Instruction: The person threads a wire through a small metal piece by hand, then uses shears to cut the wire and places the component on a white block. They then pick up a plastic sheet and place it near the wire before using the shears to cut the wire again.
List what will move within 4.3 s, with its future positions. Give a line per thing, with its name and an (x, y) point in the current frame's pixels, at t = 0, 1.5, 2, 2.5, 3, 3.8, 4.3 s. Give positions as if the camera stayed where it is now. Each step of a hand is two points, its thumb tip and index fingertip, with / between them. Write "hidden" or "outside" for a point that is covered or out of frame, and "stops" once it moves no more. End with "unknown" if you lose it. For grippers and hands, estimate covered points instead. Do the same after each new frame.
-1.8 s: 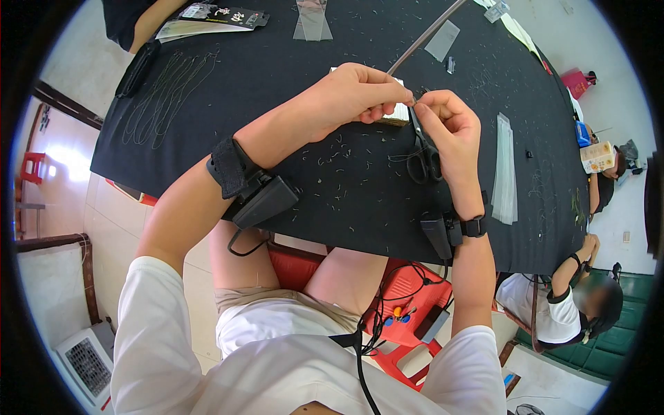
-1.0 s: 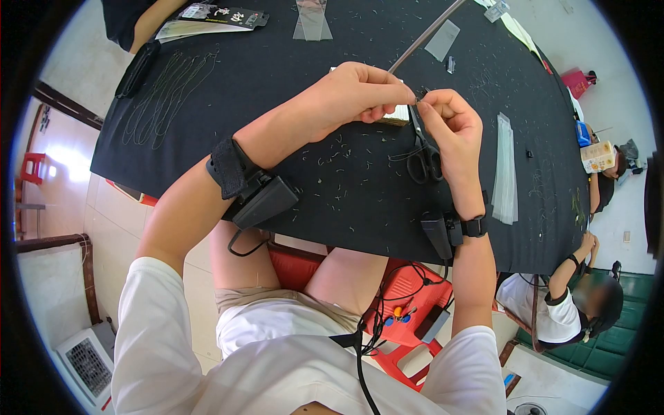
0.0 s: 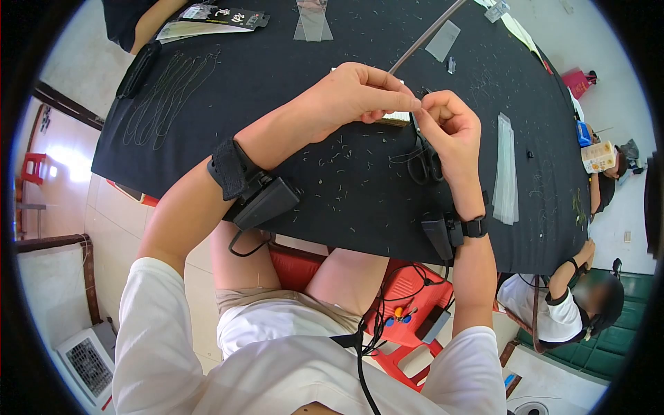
thin wire line with small metal hook: (410, 154) (415, 86) (426, 86) (411, 62) (404, 56) (390, 141) (389, 130)
left hand: (414, 101)/(410, 103) (398, 75)/(396, 77) unknown

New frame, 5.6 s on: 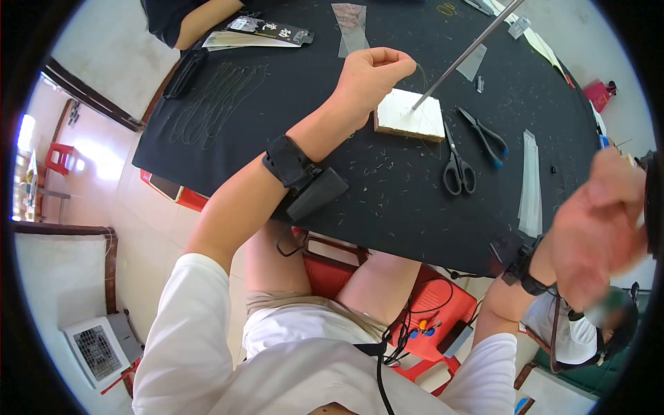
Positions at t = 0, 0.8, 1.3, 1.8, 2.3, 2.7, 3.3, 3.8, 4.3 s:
thin wire line with small metal hook: (425, 83) (426, 83) (426, 82) (425, 78) (440, 107) (442, 112) (495, 67) (491, 70) (489, 71)
left hand: (414, 63)/(411, 65) (414, 63)/(412, 65) (414, 63)/(412, 65) (416, 61)/(412, 62) (432, 87)/(431, 86) (436, 94)/(436, 93) (432, 75)/(433, 82) stops
right hand: (585, 255)/(628, 143) (612, 220)/(630, 165) (607, 238)/(628, 186) (606, 225)/(623, 188) (484, 88)/(477, 85) (450, 99)/(446, 97) (560, 7)/(557, 5) (542, 3)/outside (539, 4)/(536, 2)

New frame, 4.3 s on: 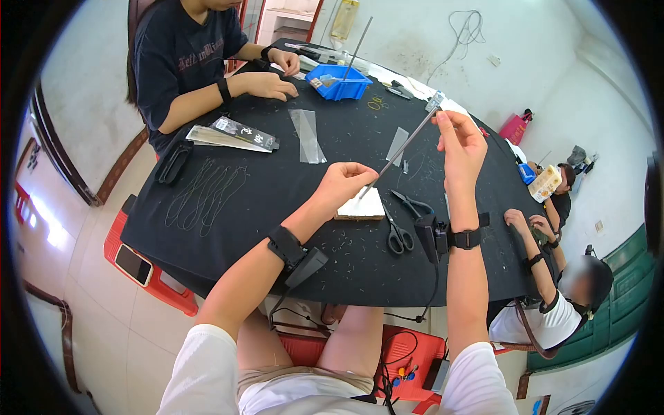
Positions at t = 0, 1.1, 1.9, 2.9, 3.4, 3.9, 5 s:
thin wire line with small metal hook: (411, 166) (401, 163) (402, 161) (398, 165) stops
clear plastic sleeve: (397, 146) (397, 146) (397, 146) (397, 146) (397, 146) (400, 143) (386, 185)
left hand: (375, 174)/(376, 177) (374, 174)/(375, 177) (374, 173)/(376, 177) (374, 174)/(374, 177) (372, 172)/(373, 176) (373, 172)/(373, 176) (393, 208)/(395, 207)
right hand: (442, 116)/(440, 113) (572, 285)/(557, 259) (541, 293)/(530, 266) (508, 164)/(493, 145) (406, 157)/(405, 152) (401, 153)/(399, 149) (404, 214)/(405, 201)

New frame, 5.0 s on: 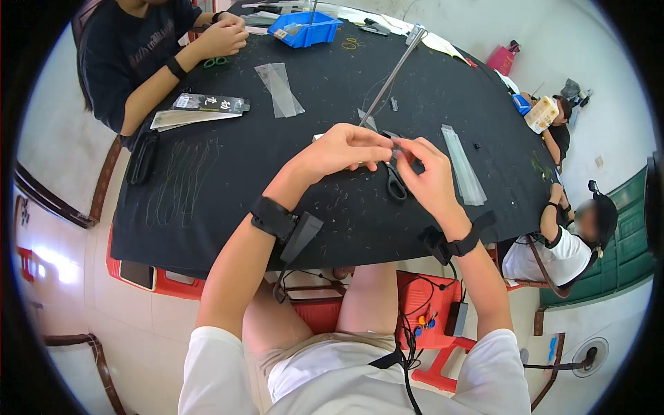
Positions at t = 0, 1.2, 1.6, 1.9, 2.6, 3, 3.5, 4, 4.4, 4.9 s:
clear plastic sleeve: (376, 127) (437, 107) (459, 24) (453, 25) (423, 30) (407, 64) (394, 81) (388, 86) (382, 87) (389, 84)
left hand: (387, 151)/(389, 149) (380, 148)/(380, 157) (376, 151)/(377, 159) stops
right hand: (401, 156)/(400, 142) (441, 114)/(432, 115) (453, 30)/(450, 38) (448, 28)/(447, 36) (420, 45)/(420, 50) (392, 96)/(390, 97) (370, 133)/(369, 132) (441, 42)/(441, 38) (428, 36)/(429, 37) (437, 23)/(438, 23)

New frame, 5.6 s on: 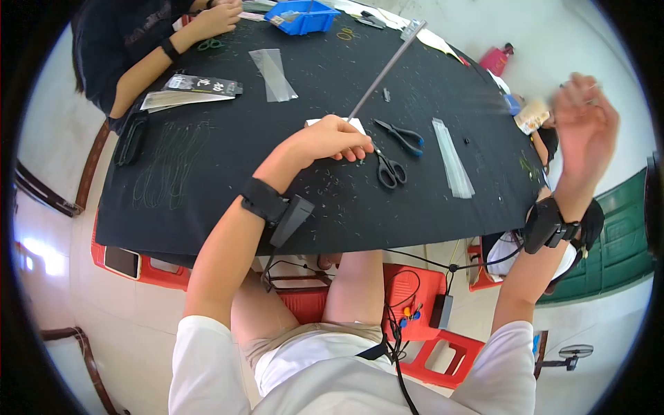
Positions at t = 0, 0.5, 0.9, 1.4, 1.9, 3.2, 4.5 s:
clear plastic sleeve: (503, 104) (467, 178) (452, 159) hidden hidden hidden hidden
stack of clear plastic sleeves: (452, 159) (452, 159) (452, 159) (453, 158) (452, 155) (444, 124) (444, 124)
right hand: (600, 99)/(590, 91) (465, 129)/(463, 132) (447, 126)/(449, 127) (447, 153)/(460, 144) (449, 157)/(457, 146) (488, 151)/(487, 147) (492, 146)/(489, 146)

